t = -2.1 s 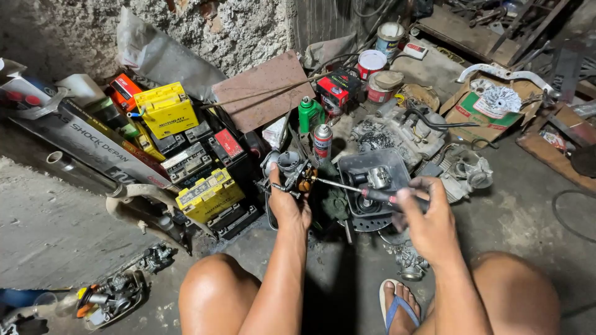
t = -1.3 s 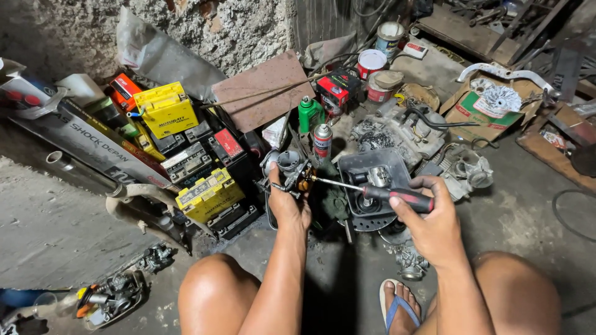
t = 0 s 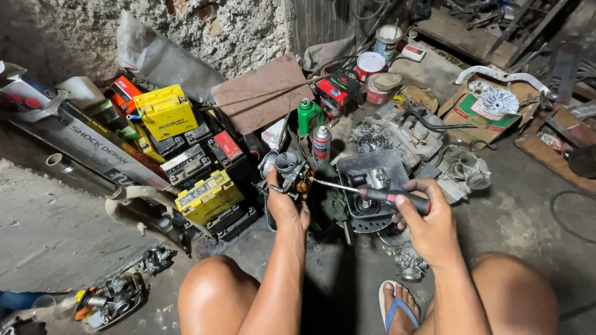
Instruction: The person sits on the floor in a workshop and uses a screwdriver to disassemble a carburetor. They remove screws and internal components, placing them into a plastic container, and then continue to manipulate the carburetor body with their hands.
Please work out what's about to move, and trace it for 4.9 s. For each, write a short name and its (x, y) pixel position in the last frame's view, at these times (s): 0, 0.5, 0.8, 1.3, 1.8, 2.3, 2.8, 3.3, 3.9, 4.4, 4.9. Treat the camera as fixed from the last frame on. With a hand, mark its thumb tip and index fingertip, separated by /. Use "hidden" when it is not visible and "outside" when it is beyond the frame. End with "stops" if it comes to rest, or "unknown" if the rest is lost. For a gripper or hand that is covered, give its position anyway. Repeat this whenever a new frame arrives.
right hand: (401, 198)/(404, 187) (393, 204)/(404, 187) (391, 202)/(403, 191) (405, 192)/(399, 193) (410, 194)/(396, 196) (395, 208)/(399, 201) (406, 195)/(403, 203) (412, 190)/(402, 227) (397, 206)/(398, 191) (388, 208)/(402, 187) (414, 189)/(411, 187)

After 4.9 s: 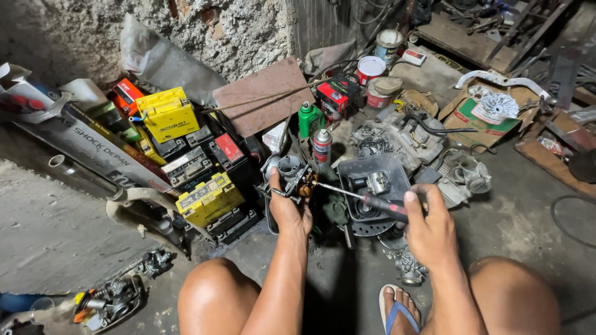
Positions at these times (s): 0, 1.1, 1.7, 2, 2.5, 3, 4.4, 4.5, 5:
metal carburetor with orange floats: (292, 178) (290, 178) (291, 178) (291, 178) (288, 179) (289, 178) (294, 178) (295, 178) (303, 182)
screwdriver with black and red handle: (370, 200) (369, 200) (370, 196) (370, 197) (368, 196) (369, 196) (380, 196) (384, 197) (370, 242)
right hand: (415, 193)/(412, 190) (399, 201)/(401, 192) (393, 205)/(411, 184) (405, 199)/(410, 187) (403, 200)/(408, 188) (409, 197)/(408, 188) (416, 194)/(421, 194) (423, 191)/(429, 191) (367, 193)/(369, 192)

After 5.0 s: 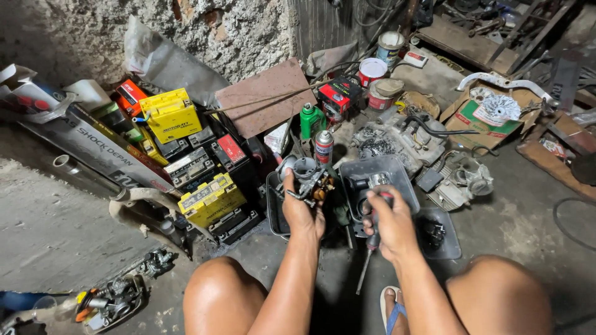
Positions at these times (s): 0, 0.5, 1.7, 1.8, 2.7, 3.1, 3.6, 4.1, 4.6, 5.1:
metal carburetor with orange floats: (307, 181) (317, 183) (319, 183) (320, 183) (324, 184) (326, 185) (322, 188) stops
screwdriver with black and red handle: (373, 242) (355, 240) (362, 232) (361, 233) (361, 238) (360, 238) (357, 241) (358, 236) stops
left hand: (286, 167)/(299, 175) (297, 168)/(306, 177) (299, 167)/(308, 176) (300, 168)/(308, 177) (306, 170)/(312, 180) (309, 170)/(312, 180) (305, 175)/(311, 181) stops
right hand: (371, 193)/(373, 192) (347, 193)/(343, 200) (350, 197)/(350, 196) stops

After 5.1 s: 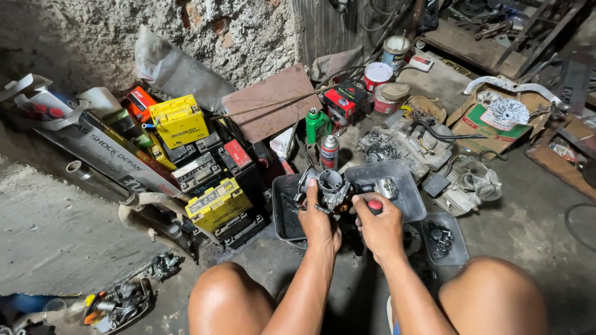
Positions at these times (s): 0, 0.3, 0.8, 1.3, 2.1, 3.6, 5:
screwdriver with black and red handle: (366, 236) (366, 237) (367, 237) (367, 237) (367, 237) (367, 237) (403, 242)
right hand: (357, 201)/(355, 201) (352, 205)/(354, 201) (354, 203)/(352, 204) (354, 203)/(354, 206) (357, 200)/(355, 202) (355, 203)/(356, 196) (411, 199)/(410, 205)

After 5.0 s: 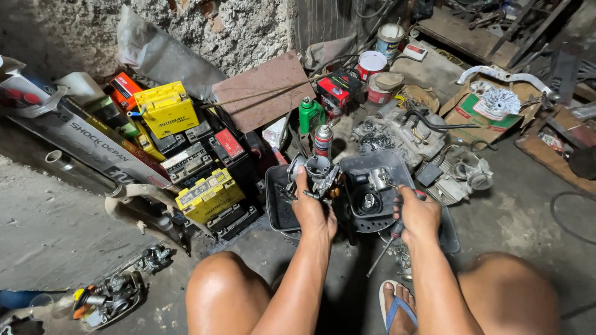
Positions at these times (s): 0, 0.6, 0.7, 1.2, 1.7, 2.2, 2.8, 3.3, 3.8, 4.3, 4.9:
metal carburetor with orange floats: (317, 178) (328, 175) (330, 176) (335, 183) (341, 181) (338, 167) (338, 163) (330, 166) (304, 164) (300, 167) (305, 166)
screwdriver with black and red handle: (396, 233) (400, 228) (401, 227) (418, 216) (420, 206) (400, 210) (384, 225) (385, 220) (363, 222) (359, 221) (359, 220)
left hand: (298, 167)/(309, 170) (306, 163)/(320, 169) (306, 166)/(323, 174) (306, 165)/(333, 171) (315, 175)/(339, 168) (312, 160)/(344, 158) (317, 163)/(339, 154) (309, 160)/(334, 159) (277, 162)/(304, 150) (272, 164)/(297, 151) (275, 173)/(305, 152)
right hand: (403, 189)/(402, 196) (411, 178)/(409, 185) (414, 176)/(409, 182) (476, 170)/(452, 172) (503, 182)/(471, 186) (423, 207)/(426, 204) (393, 238)/(384, 226) (388, 228)/(382, 203) (367, 234)/(357, 212) (363, 233)/(352, 211) (363, 229)/(353, 209)

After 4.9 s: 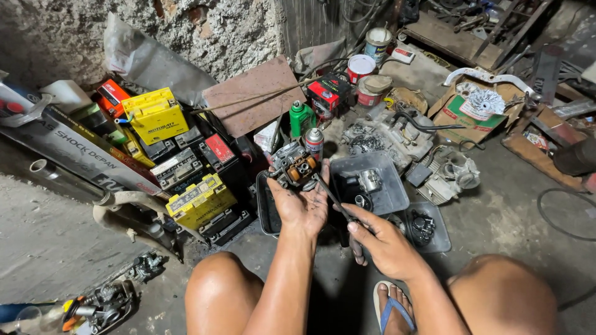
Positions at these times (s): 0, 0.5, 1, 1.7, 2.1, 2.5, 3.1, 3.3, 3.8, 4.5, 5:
metal carburetor with orange floats: (295, 167) (303, 166) (302, 167) (300, 165) (312, 179) (318, 184) (286, 177) (270, 172) (259, 168) (274, 165) (273, 169)
screwdriver with black and red handle: (349, 220) (350, 217) (350, 217) (354, 214) (378, 208) (379, 189) (355, 193) (349, 192) (337, 185) (348, 199) (352, 195)
left hand: (266, 175)/(295, 154) (279, 171)/(313, 157) (279, 170)/(313, 158) (270, 175)/(305, 156) (280, 178)/(320, 169) (287, 182)/(325, 174) (257, 183)/(295, 184) (245, 181)/(282, 176) (236, 181)/(275, 174) (241, 171)/(282, 170) (243, 178)/(283, 163)
right hand: (353, 229)/(344, 209) (353, 228)/(342, 207) (351, 227)/(341, 207) (357, 219)/(342, 202) (386, 192)/(376, 191) (389, 182)/(386, 177) (376, 181)/(372, 185) (417, 179)/(407, 179) (388, 193)/(383, 184) (378, 205)/(368, 195) (381, 188)/(380, 193)

